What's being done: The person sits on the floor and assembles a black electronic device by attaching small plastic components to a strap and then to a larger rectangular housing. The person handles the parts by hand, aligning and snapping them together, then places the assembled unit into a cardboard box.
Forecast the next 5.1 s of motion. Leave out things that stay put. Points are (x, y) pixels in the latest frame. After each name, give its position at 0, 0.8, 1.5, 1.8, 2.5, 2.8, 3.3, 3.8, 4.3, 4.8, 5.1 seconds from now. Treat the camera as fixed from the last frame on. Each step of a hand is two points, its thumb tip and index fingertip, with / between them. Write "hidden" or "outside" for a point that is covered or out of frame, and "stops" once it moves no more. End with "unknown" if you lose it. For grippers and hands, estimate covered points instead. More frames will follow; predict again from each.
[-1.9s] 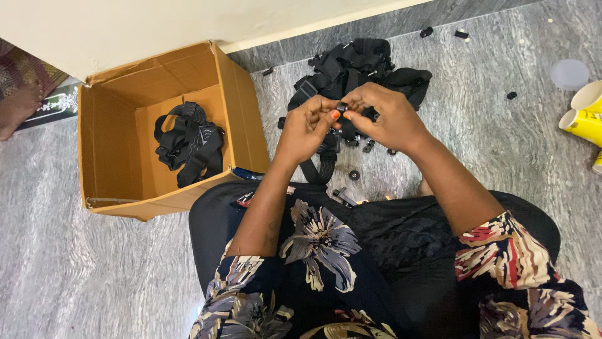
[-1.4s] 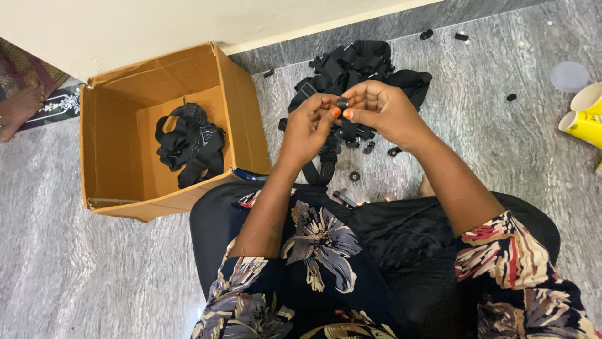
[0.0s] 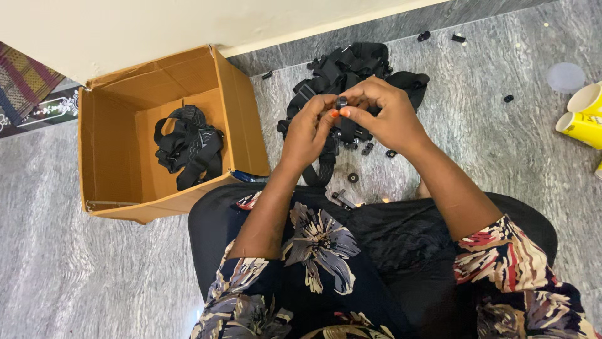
small black plastic mount adapter: (367, 149) (367, 149) (367, 149) (367, 149) (367, 149) (366, 148) (348, 111) (360, 106) (364, 93) (355, 99) (360, 99)
left hand: (335, 111)/(337, 101) (338, 115)/(333, 127) (336, 114)/(338, 128) (334, 111)/(342, 130) (205, 93)/(216, 83) (304, 95)/(308, 94) (338, 117)/(341, 103) (341, 115)/(347, 101) (339, 115)/(343, 102) (341, 114)/(343, 103) (344, 116)/(347, 104)
right hand: (345, 112)/(343, 100) (345, 126)/(352, 111) (347, 119)/(350, 107) (346, 119)/(350, 106) (374, 134)/(371, 132) (378, 148)/(362, 143) (346, 121)/(353, 106) (360, 118)/(357, 98) (367, 118)/(362, 101) (365, 117)/(363, 101) (359, 119)/(361, 107)

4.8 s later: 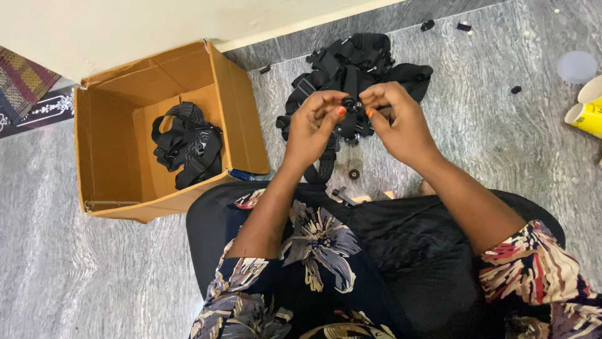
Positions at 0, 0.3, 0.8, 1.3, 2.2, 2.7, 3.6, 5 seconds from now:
small black plastic mount adapter: (351, 104) (357, 103) (363, 105) (359, 106) (359, 106) (357, 107) (357, 112) (345, 127)

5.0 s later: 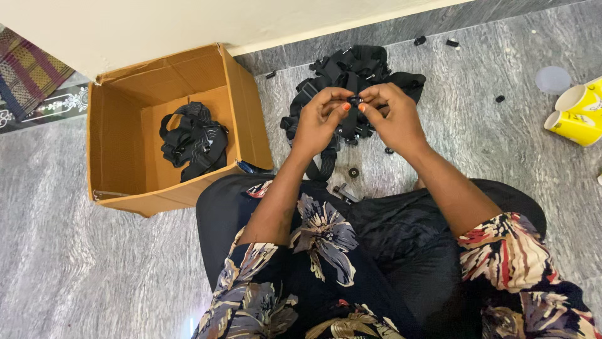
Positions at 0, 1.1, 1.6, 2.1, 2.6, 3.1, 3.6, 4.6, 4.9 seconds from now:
small black plastic mount adapter: (355, 100) (320, 84) hidden hidden hidden hidden hidden hidden hidden
round black plastic nut: (353, 172) (353, 172) (353, 172) (348, 168) (347, 151) (343, 119) (324, 104) (163, 182) (163, 182)
small black plastic mount adapter: (389, 151) (389, 151) (389, 151) (389, 151) (389, 151) hidden hidden (357, 127) (347, 117)
left hand: (347, 106)/(349, 96) (308, 88)/(312, 83) (222, 98)/(237, 89) (294, 97)/(300, 95) (306, 102)/(307, 100) (337, 121)/(334, 108) (314, 100)/(317, 98) (309, 99)/(304, 92) (333, 117)/(334, 103)
right hand: (361, 108)/(363, 97) (364, 110)/(366, 102) (363, 146)/(362, 143) (356, 170)/(348, 166) (350, 155)/(348, 152) (348, 126)/(349, 121) (349, 120)/(353, 117) (358, 137)/(358, 123) (350, 126)/(353, 112)

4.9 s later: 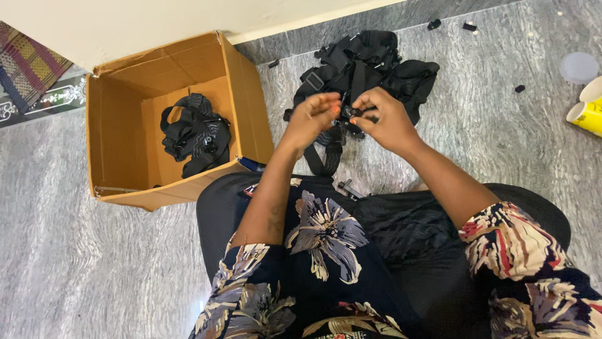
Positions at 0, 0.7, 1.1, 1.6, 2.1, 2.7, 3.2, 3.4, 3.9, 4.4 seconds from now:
small black plastic mount adapter: (350, 112) (348, 103) (351, 104) (351, 104) (353, 103) (356, 105) (352, 98) (355, 100) (359, 106) (353, 101)
left hand: (336, 111)/(337, 96) (341, 108)/(344, 94) (344, 111)/(344, 97) (343, 108)/(345, 97) (345, 107)/(347, 97) (353, 117)/(357, 98) (346, 111)/(345, 96) (349, 113)/(349, 98) (352, 117)/(354, 101) (349, 113)/(349, 97)
right hand: (353, 120)/(357, 105) (356, 111)/(361, 102) (354, 114)/(353, 97) (353, 115)/(356, 98) (356, 111)/(356, 102) (363, 101)/(364, 104) (356, 107)/(358, 97) (359, 107)/(361, 100) (366, 102)/(368, 114) (357, 110)/(361, 105)

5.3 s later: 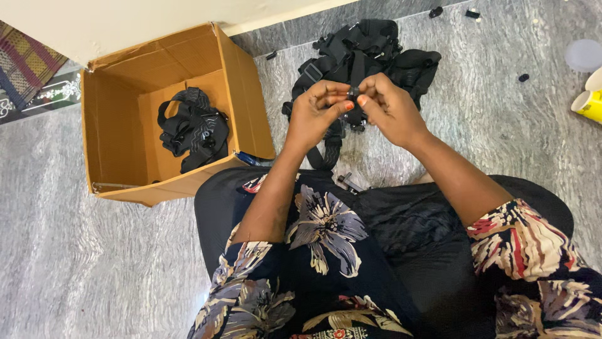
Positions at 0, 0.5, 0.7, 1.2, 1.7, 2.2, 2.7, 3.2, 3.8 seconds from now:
right hand: (362, 99)/(363, 93) (361, 100)/(365, 104) (365, 96)/(367, 112) (359, 107)/(361, 93) (360, 109)/(363, 95) (363, 101)/(364, 98) (368, 94)/(364, 108) (368, 95)/(368, 91) (362, 104)/(366, 92)

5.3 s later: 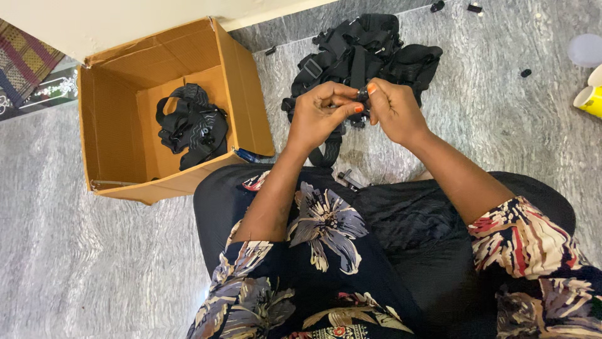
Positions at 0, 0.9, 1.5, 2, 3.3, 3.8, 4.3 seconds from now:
right hand: (371, 85)/(368, 104) (366, 99)/(367, 89) (366, 95)/(367, 92) (370, 88)/(368, 101) (364, 95)/(366, 88) (371, 85)/(364, 89) (364, 96)/(366, 86)

